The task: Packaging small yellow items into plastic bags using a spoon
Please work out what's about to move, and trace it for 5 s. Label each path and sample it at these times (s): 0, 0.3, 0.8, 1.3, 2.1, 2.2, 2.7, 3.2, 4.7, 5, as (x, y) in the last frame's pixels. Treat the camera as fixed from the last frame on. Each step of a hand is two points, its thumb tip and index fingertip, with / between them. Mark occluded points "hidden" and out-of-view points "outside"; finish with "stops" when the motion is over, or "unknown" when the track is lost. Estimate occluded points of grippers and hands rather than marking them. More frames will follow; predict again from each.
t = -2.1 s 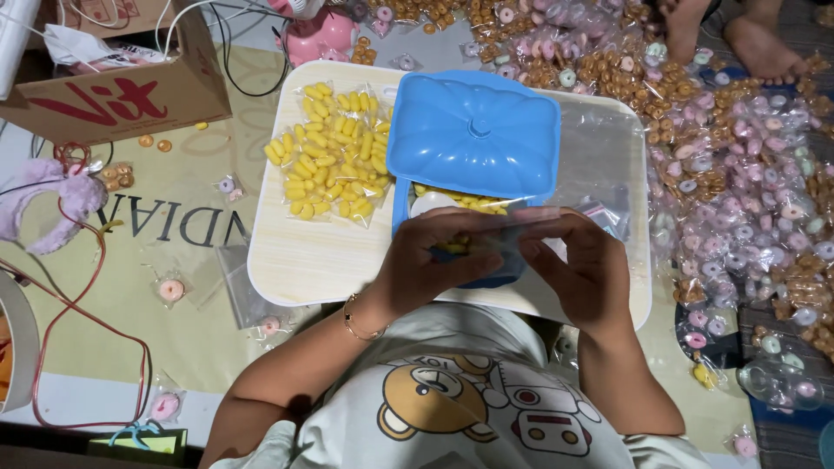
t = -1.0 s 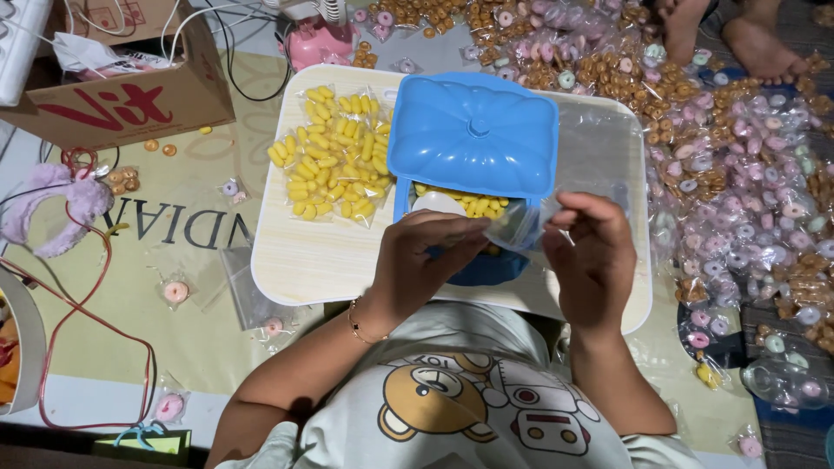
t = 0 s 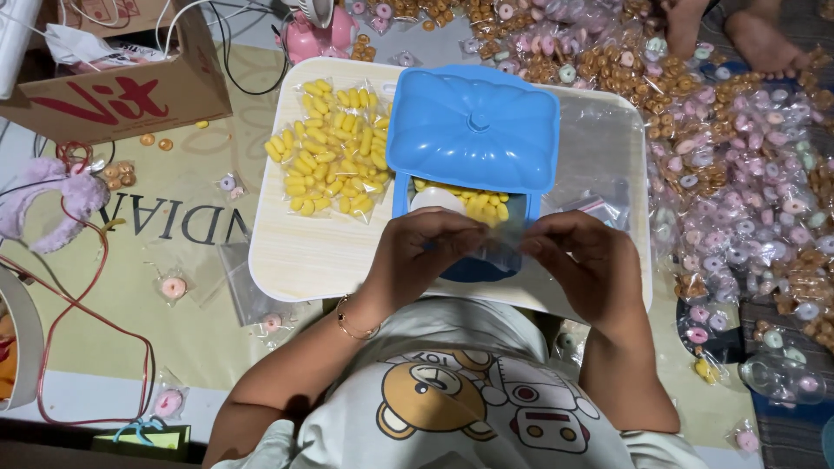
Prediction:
small clear plastic bag: (503, 241) (490, 239) (405, 196) (420, 213) (432, 217) stops
white plastic spoon: (437, 202) (437, 202) (486, 231) (525, 234) (507, 234) (507, 232) (512, 208) stops
left hand: (478, 238)/(481, 236) (474, 245)/(479, 223) (374, 199)/(382, 196) (389, 216)/(397, 212) (405, 219)/(412, 214) stops
right hand: (528, 244)/(528, 235) (522, 245)/(520, 232) (560, 282)/(566, 243) (589, 268)/(586, 248) (541, 260)/(535, 254) (535, 260)/(530, 251) (545, 210)/(532, 215) (582, 211)/(555, 219) (578, 225)/(558, 235) (582, 210)/(560, 217)

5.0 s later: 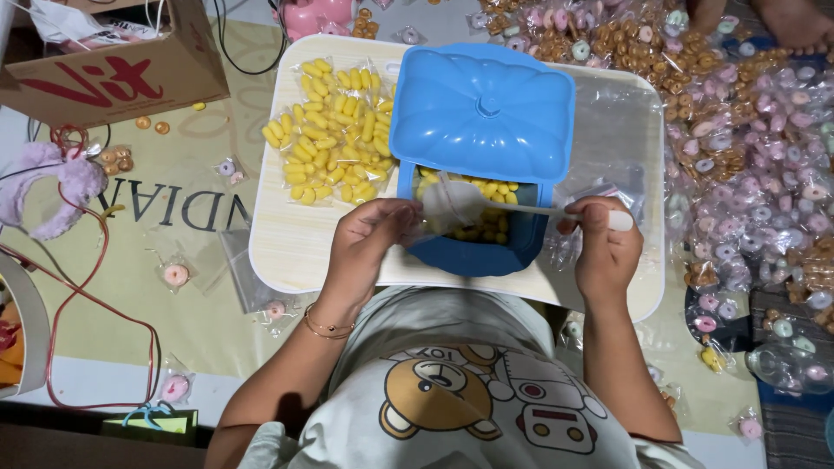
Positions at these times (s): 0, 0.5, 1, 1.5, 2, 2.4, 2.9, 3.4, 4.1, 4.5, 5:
small clear plastic bag: (435, 210) (436, 210) (433, 207) (446, 204) (463, 210) (481, 203) (474, 225) (461, 234) (456, 223) (425, 192) (429, 195)
white plastic spoon: (524, 208) (528, 206) (538, 215) (632, 200) (638, 205) (624, 229) (641, 265) (623, 269) (618, 254) (642, 242) (524, 219)
small yellow oval piece: hidden hidden (463, 231) (514, 192) (505, 189) (476, 201) (471, 230) (462, 228) (448, 226) (384, 202) (383, 207)
left hand: (407, 210)/(415, 208) (407, 211)/(415, 208) (410, 212)/(415, 210) (411, 209)/(418, 194) (444, 233)/(438, 202) (450, 221)/(457, 193) (448, 222)/(466, 200) (452, 224)/(468, 205) (465, 239)/(477, 205) (397, 208)/(409, 186) (393, 212)/(401, 184)
right hand: (595, 203)/(571, 210) (609, 195)/(579, 204) (621, 197)/(596, 209) (773, 196)/(733, 212) (786, 214)/(752, 226) (765, 319)/(706, 293) (803, 341)/(739, 311) (764, 312)/(707, 299) (757, 287)/(715, 273) (765, 301)/(744, 276) (565, 249)/(557, 244)

